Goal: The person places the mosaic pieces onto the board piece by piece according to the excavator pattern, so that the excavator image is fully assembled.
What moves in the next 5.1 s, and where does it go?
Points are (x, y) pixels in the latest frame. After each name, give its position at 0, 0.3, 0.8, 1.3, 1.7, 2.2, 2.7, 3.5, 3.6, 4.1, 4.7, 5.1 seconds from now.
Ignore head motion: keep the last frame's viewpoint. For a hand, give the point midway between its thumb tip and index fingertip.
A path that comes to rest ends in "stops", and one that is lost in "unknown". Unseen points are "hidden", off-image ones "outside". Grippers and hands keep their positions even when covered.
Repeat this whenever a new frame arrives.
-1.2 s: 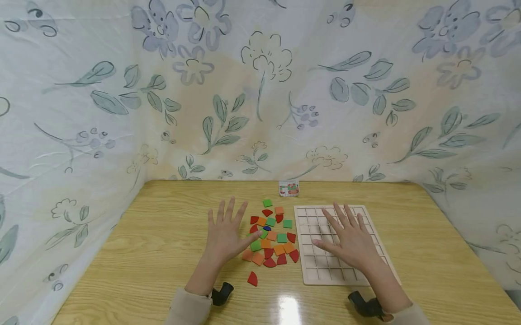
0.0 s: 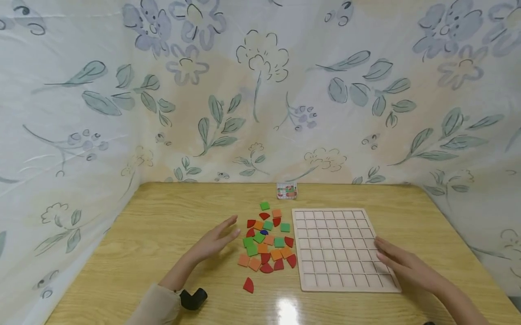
red quarter-circle tile: (251, 223) (251, 223) (251, 223) (251, 221) (249, 220) (248, 219) (248, 220) (259, 215) (264, 216) (293, 224) (305, 230) (304, 230)
left hand: (239, 224) (241, 222) (250, 222) (254, 221) (255, 220) (256, 220) (253, 219) (263, 213) (269, 215) (299, 225) (310, 232) (310, 231)
right hand: (380, 248) (380, 252) (384, 264) (384, 265) (385, 265) (385, 265) (385, 265) stops

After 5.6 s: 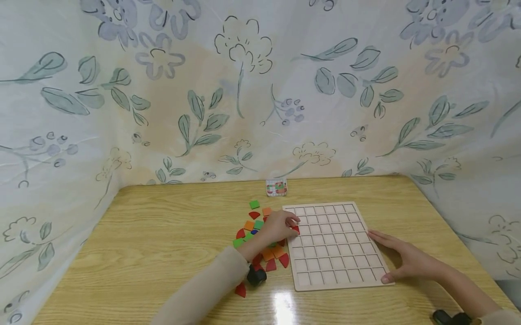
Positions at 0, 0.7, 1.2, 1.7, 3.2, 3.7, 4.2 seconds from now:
green square tile: (239, 244) (239, 244) (239, 244) (239, 244) (234, 243) (229, 234) (251, 233)
left hand: (302, 229) (266, 207) (247, 216) (244, 241) (239, 246) (236, 237) (258, 235)

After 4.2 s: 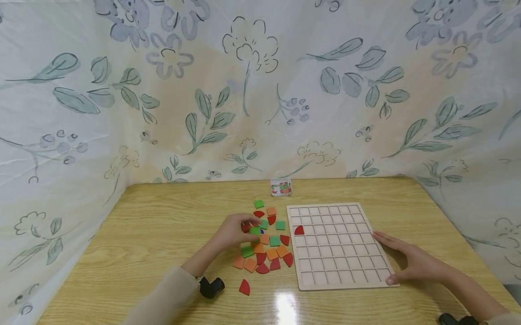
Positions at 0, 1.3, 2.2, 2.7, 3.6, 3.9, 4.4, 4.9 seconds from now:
green square tile: (256, 231) (300, 239) stops
left hand: (262, 233) (307, 241) (295, 228) (270, 209) (276, 209) stops

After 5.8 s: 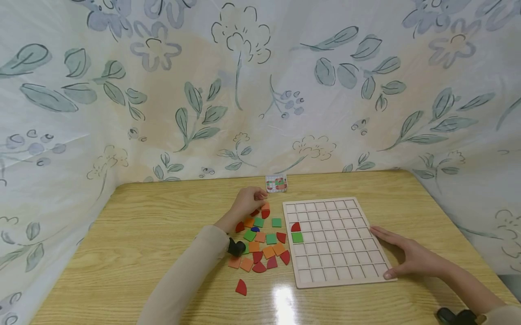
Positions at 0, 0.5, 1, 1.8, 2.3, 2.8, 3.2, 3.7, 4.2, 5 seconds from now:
orange square tile: (266, 206) (266, 205) (264, 204) (267, 201) (297, 236) (298, 248) stops
left hand: (268, 200) (269, 203) (269, 204) (274, 203) (303, 238) (305, 250) (306, 251) (305, 250) (297, 243) (243, 225)

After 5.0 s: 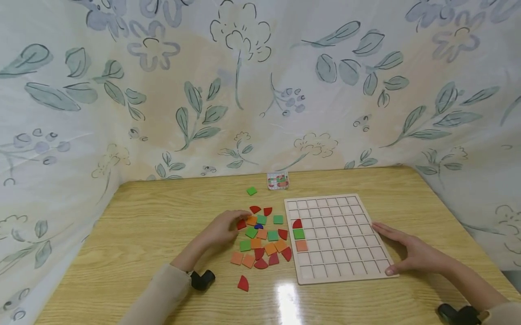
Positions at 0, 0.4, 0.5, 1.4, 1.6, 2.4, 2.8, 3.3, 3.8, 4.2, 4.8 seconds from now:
red quarter-circle tile: (241, 224) (236, 227) (236, 228) (237, 231) (237, 230) (239, 230) (239, 231) (238, 229) (238, 227) (264, 234) (302, 251)
left hand: (245, 224) (246, 226) (245, 227) (243, 231) (245, 230) (247, 231) (247, 231) (247, 227) (247, 228) (276, 236) (312, 254)

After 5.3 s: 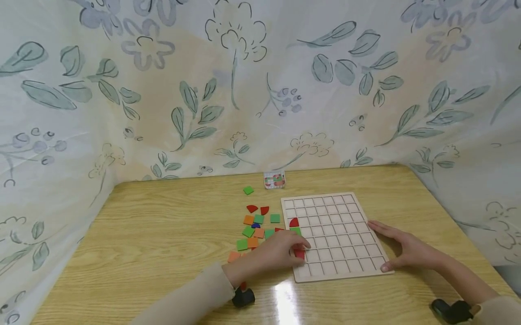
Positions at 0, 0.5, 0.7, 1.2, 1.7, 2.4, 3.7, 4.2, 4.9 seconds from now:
red quarter-circle tile: (243, 285) (243, 285) (243, 285) (243, 285) (243, 285) (241, 282) (235, 247) (256, 244) (306, 244)
left hand: (310, 257) (309, 257) (309, 258) (289, 246) (246, 253) (246, 286) (242, 250) (263, 245) (313, 246)

